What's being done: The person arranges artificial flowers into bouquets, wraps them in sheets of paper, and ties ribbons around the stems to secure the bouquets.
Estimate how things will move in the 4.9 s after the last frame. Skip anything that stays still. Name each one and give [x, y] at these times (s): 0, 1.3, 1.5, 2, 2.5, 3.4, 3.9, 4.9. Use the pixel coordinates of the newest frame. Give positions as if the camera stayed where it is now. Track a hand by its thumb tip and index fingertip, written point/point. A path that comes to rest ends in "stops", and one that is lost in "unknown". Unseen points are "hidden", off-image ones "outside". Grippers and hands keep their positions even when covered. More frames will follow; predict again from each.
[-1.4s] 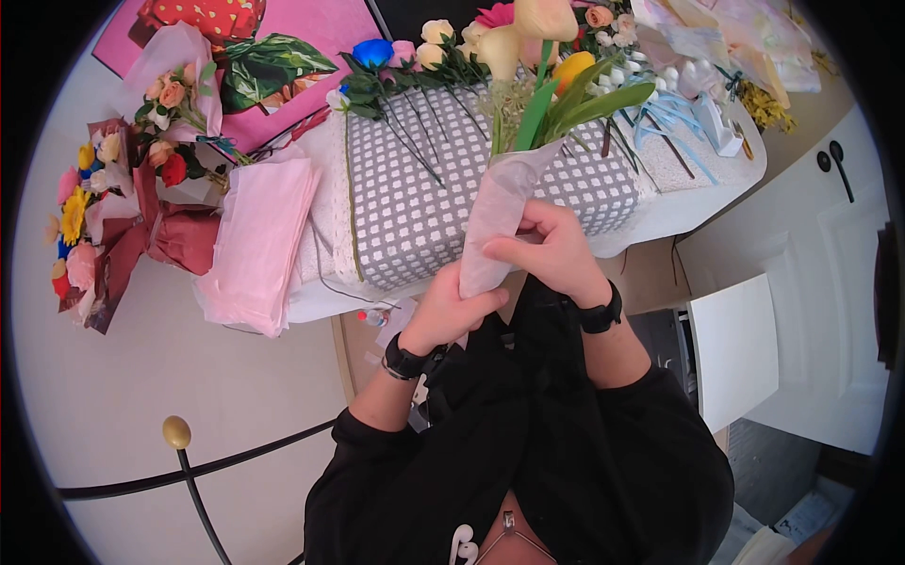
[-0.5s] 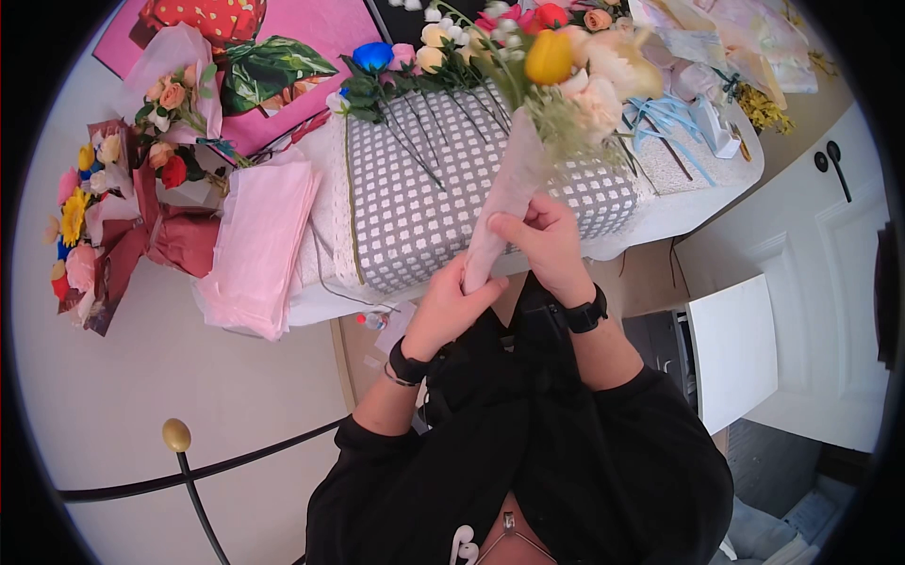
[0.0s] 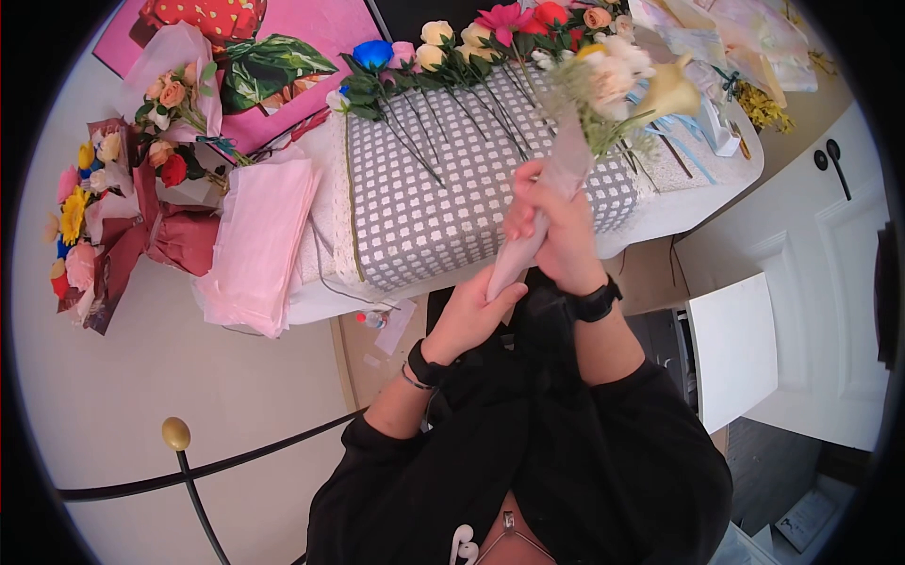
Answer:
flower bouquet in slim pink paper wrap: [563, 167] [415, 222] [435, 233] [411, 212] [435, 215] [478, 215] [500, 186] [531, 187]
left hand: [520, 288]/[515, 290] [447, 267]/[444, 241] [439, 286]/[462, 259] [463, 253]/[456, 254] [464, 281]/[461, 294] [503, 268]/[490, 239] [518, 245]/[499, 215] [512, 226]/[511, 212]
right hand: [521, 191]/[518, 174] [408, 251]/[426, 230] [425, 273]/[428, 246] [511, 234]/[505, 208] [585, 226]/[574, 208] [452, 238]/[460, 222] [506, 189]/[482, 184] [523, 172]/[504, 169]

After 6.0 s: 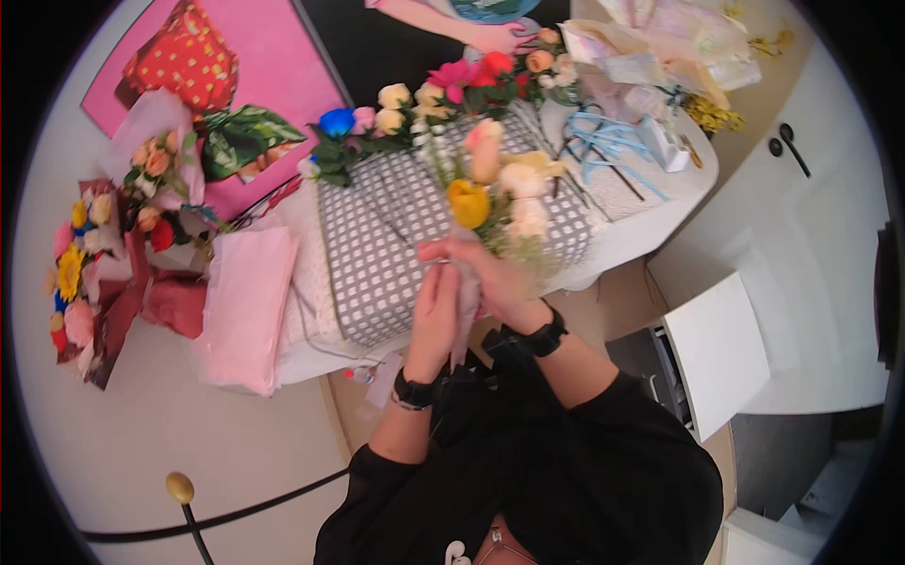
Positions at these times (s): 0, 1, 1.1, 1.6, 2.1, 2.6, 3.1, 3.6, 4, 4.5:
flower bouquet in slim pink paper wrap: [470, 257] [412, 324] [411, 326] [368, 315] [333, 318] [283, 295] [288, 292] [328, 250] [379, 192] [376, 206]
light blue ribbon: hidden hidden hidden [563, 142] [425, 284] [439, 248] [439, 233] [461, 248] [468, 249] hidden
left hand: [454, 273]/[467, 271] [435, 328]/[423, 311] [435, 333]/[423, 312] [422, 316]/[392, 275] [402, 312]/[378, 265] [331, 285]/[309, 247] [334, 283]/[308, 246] [377, 234]/[365, 201] [402, 160]/[409, 149] [410, 164]/[410, 166]
right hand: [451, 241]/[428, 250] [596, 162]/[601, 163] [589, 159]/[597, 160] [561, 132]/[562, 133] [462, 299]/[464, 293] [503, 233]/[502, 239] [491, 220]/[481, 203] [448, 246]/[450, 239] [448, 230]/[437, 245] [430, 259]/[425, 252]

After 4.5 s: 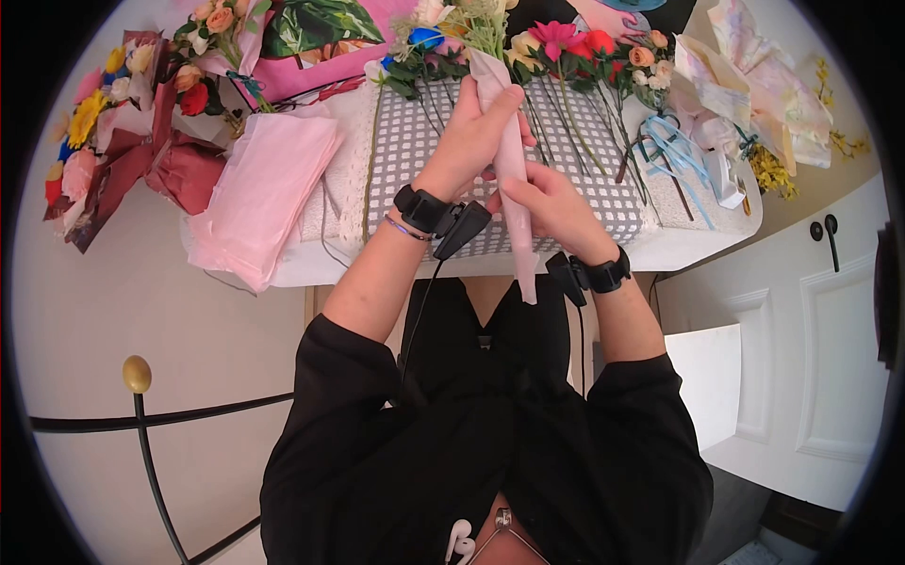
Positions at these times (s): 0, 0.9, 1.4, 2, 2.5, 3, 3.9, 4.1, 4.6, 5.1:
flower bouquet in slim pink paper wrap: [499, 106] [516, 122] [500, 163] stops
light blue ribbon: hidden hidden [490, 223] [492, 230] [496, 267] [557, 182] [520, 223] [522, 224] [524, 236] [523, 239]
left hand: [517, 90]/[509, 94] [526, 120]/[513, 105] [477, 230]/[476, 230] [470, 216]/[496, 204] [561, 192]/[550, 196] [560, 198]/[553, 190] [498, 217]/[500, 230] [491, 217]/[496, 230] [500, 249]/[507, 259] [492, 249]/[498, 259]
right hand: [501, 190]/[491, 183] [516, 198]/[504, 192] [519, 220]/[524, 204] [557, 242]/[539, 234] [520, 257]/[508, 245] [530, 226]/[528, 216] [548, 230]/[551, 227] [556, 233]/[560, 231] [540, 250]/[546, 250] [534, 246]/[533, 248]

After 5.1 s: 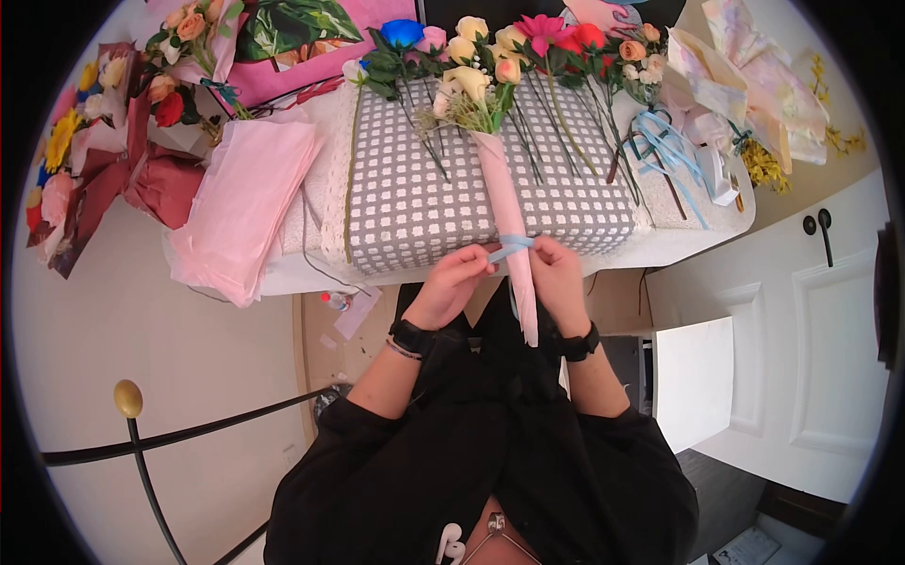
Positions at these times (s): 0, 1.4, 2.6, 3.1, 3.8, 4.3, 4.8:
light blue ribbon: [512, 246] [499, 239] [493, 236] [502, 229] [515, 245] [506, 240] [523, 242]
left hand: [479, 258]/[486, 268] [449, 240]/[474, 222] [416, 235]/[426, 235] [429, 215]/[444, 212] [513, 237]/[517, 173] [526, 251]/[518, 172] [528, 251]/[525, 187]
right hand: [523, 252]/[522, 254] [539, 220]/[540, 232] [556, 226]/[561, 243] [562, 223]/[569, 240] [529, 240]/[530, 230] [519, 220]/[519, 216] [525, 207]/[521, 219]

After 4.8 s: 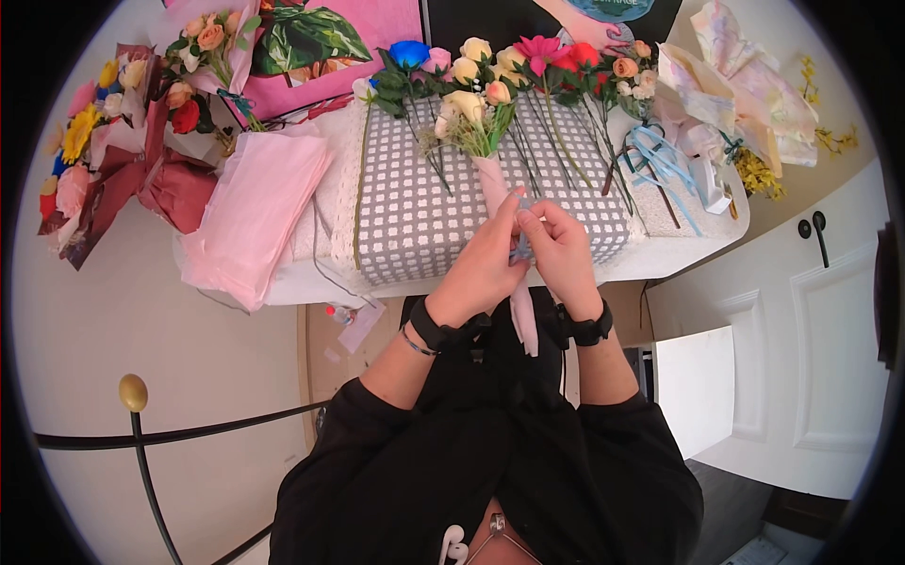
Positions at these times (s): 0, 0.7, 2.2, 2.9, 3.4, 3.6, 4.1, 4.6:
light blue ribbon: [522, 249] [510, 227] [493, 227] [496, 243] [508, 233] [506, 229] [510, 230] [508, 245]
left hand: [526, 258]/[523, 197] [522, 243]/[520, 241] [503, 235]/[503, 231] [495, 231]/[489, 216] [492, 261]/[508, 244] [500, 261]/[521, 244] [498, 260]/[510, 240] [496, 253]/[501, 237]
right hand: [523, 217]/[520, 228] [526, 246]/[524, 235] [509, 258]/[512, 256] [503, 257]/[510, 248] [509, 251]/[512, 257] [510, 253]/[514, 257] [510, 249]/[513, 252] [513, 243]/[510, 247]

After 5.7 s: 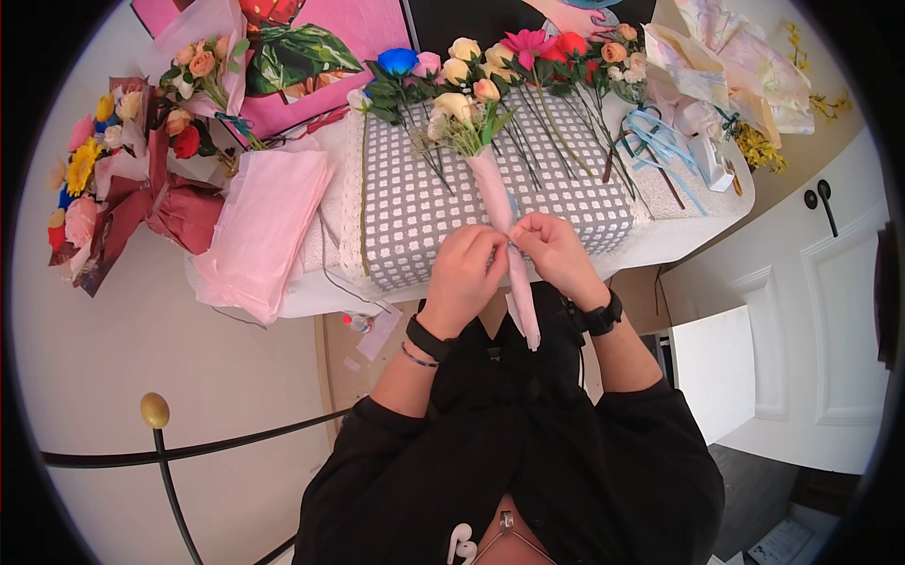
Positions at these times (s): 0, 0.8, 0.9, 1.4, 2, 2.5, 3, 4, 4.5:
light blue ribbon: [512, 243] [506, 245] [503, 250] [510, 239] [500, 250] [502, 252] [501, 257] [506, 257] [509, 260]
left hand: [502, 251]/[500, 244] [499, 254]/[502, 236] [497, 255]/[505, 238] [501, 253]/[506, 237] [496, 249]/[494, 253] [490, 257]/[491, 245] [473, 260]/[480, 253] [496, 268]/[495, 275] [490, 266]/[486, 264]
right hand: [513, 233]/[512, 243] [512, 243]/[512, 246] [511, 243]/[511, 246] [511, 245]/[514, 250] [510, 249]/[517, 248] [512, 250]/[516, 248] [535, 255]/[543, 253] [530, 243]/[528, 259] [557, 244]/[566, 260]

